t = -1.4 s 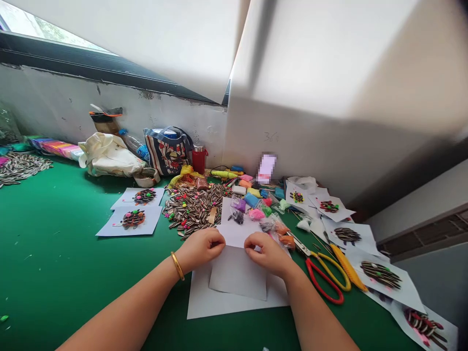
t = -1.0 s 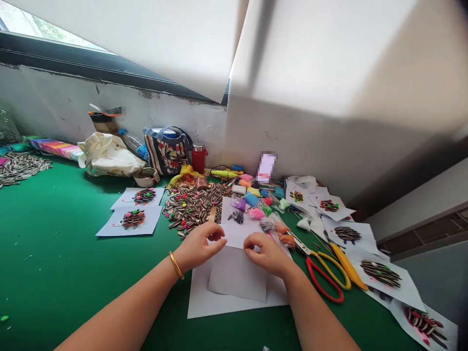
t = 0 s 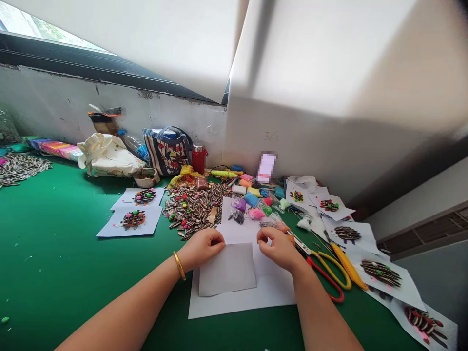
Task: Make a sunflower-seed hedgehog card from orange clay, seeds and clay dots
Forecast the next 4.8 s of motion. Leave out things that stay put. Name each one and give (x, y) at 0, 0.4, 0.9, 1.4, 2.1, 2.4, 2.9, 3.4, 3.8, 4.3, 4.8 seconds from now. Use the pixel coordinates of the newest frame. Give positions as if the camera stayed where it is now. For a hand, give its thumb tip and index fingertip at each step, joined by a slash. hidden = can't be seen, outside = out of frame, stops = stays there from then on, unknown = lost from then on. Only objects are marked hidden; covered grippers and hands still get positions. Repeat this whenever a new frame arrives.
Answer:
small white paper card: (227, 269) (232, 278) (242, 262) (234, 261) (227, 250) (238, 224) (230, 226) (226, 226) (225, 227) (225, 227) (214, 216)
scissors with red and yellow handles: (315, 259) (315, 259) (315, 259) (315, 259) (315, 259) (315, 259) (315, 259) (315, 259) (315, 259) (313, 258) (302, 265)
left hand: (223, 245)/(224, 249) (226, 253)/(228, 256) (219, 236)/(219, 240) (228, 238)/(228, 240) (220, 227)/(219, 228) (217, 222)/(221, 215) (227, 230)/(234, 228) (225, 229)/(231, 226) (225, 229)/(225, 223) (225, 229)/(225, 225) (213, 220)/(214, 214)
right hand: (261, 243)/(259, 246) (239, 256)/(235, 260) (251, 244)/(249, 248) (247, 242)/(244, 244) (241, 248)/(238, 248) (251, 232)/(250, 238) (241, 238)/(239, 245) (234, 247)/(234, 249) (266, 235)/(259, 227) (324, 273)/(319, 252) unknown

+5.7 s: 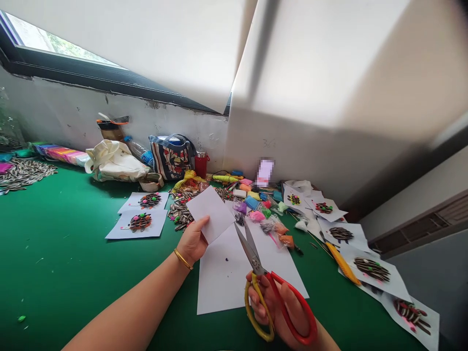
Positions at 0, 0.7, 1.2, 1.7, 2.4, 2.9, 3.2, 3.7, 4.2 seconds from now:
small white paper card: (211, 214) (210, 214) (213, 215) (216, 217) (215, 216) (217, 217) (222, 222) (223, 222) (230, 230)
left hand: (212, 216)/(211, 209) (212, 217)/(212, 210) (214, 218)/(214, 212) (215, 218)/(218, 216) (216, 217)/(217, 213) (216, 219)/(216, 215) (221, 223)/(223, 219) (222, 223)/(223, 219) (226, 229)/(229, 225)
right hand: (284, 279)/(254, 282) (283, 281)/(252, 282) (281, 279)/(251, 280) (281, 270)/(245, 269) (283, 267)/(248, 274) (285, 268)/(248, 276) (286, 268)/(246, 274) (282, 268)/(249, 271) (287, 266)/(247, 270)

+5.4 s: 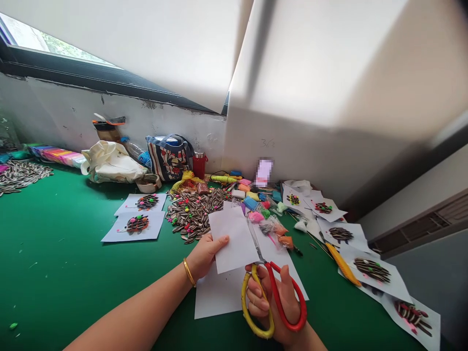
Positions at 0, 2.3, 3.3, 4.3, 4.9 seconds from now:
small white paper card: (233, 239) (235, 241) (248, 259) (246, 241) (244, 258)
scissors with red and yellow handles: (265, 272) (319, 258) (326, 266) stops
left hand: (231, 237)/(233, 235) (234, 240)/(236, 238) (215, 223)/(222, 226) (258, 313)/(263, 311) (243, 284)/(252, 260)
right hand: (283, 263)/(251, 270) (311, 260)/(313, 251) (260, 247)/(260, 250) (260, 236)/(258, 241) (247, 247)/(246, 247)

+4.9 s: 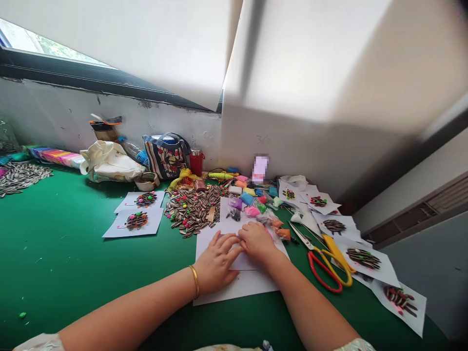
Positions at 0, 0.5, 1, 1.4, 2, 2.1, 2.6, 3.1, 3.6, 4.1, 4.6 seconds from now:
black pen: (291, 241) (287, 235) (284, 230) (281, 226) (258, 226) (255, 228) (253, 234) (249, 243) (256, 233) stops
bag of orange clay: (282, 232) (278, 230) (273, 225) stops
left hand: (239, 274)/(247, 252) (235, 273)/(241, 250) (235, 271)/(241, 252) (236, 271)/(239, 248) (241, 274)/(238, 238) (239, 270)/(235, 234) (225, 265)/(229, 238) (225, 266)/(229, 237) (225, 265)/(229, 238) (229, 254)/(229, 237) (235, 246)/(233, 248)
right hand: (243, 240)/(242, 241) (275, 227)/(280, 215) (273, 217)/(276, 211) (286, 231)/(285, 218) (251, 225)/(249, 225) (250, 225)/(243, 226) (241, 236)/(240, 236) (235, 245)/(234, 246) (243, 232)/(245, 237) (244, 230)/(244, 234) (245, 230)/(242, 231)

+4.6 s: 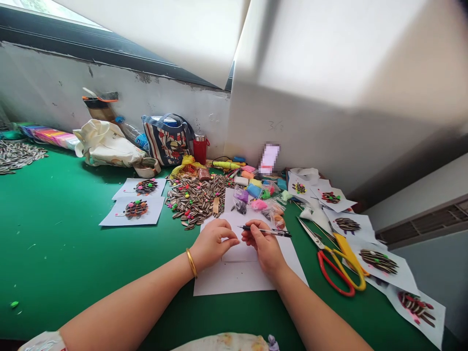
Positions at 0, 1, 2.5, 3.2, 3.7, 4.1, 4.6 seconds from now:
black pen: (265, 231) (269, 228) (252, 242) stops
left hand: (240, 241)/(238, 243) (257, 345)/(241, 322) (226, 245)/(225, 240) stops
right hand: (252, 225)/(248, 225) (255, 222)/(252, 222) (239, 243)/(238, 246) stops

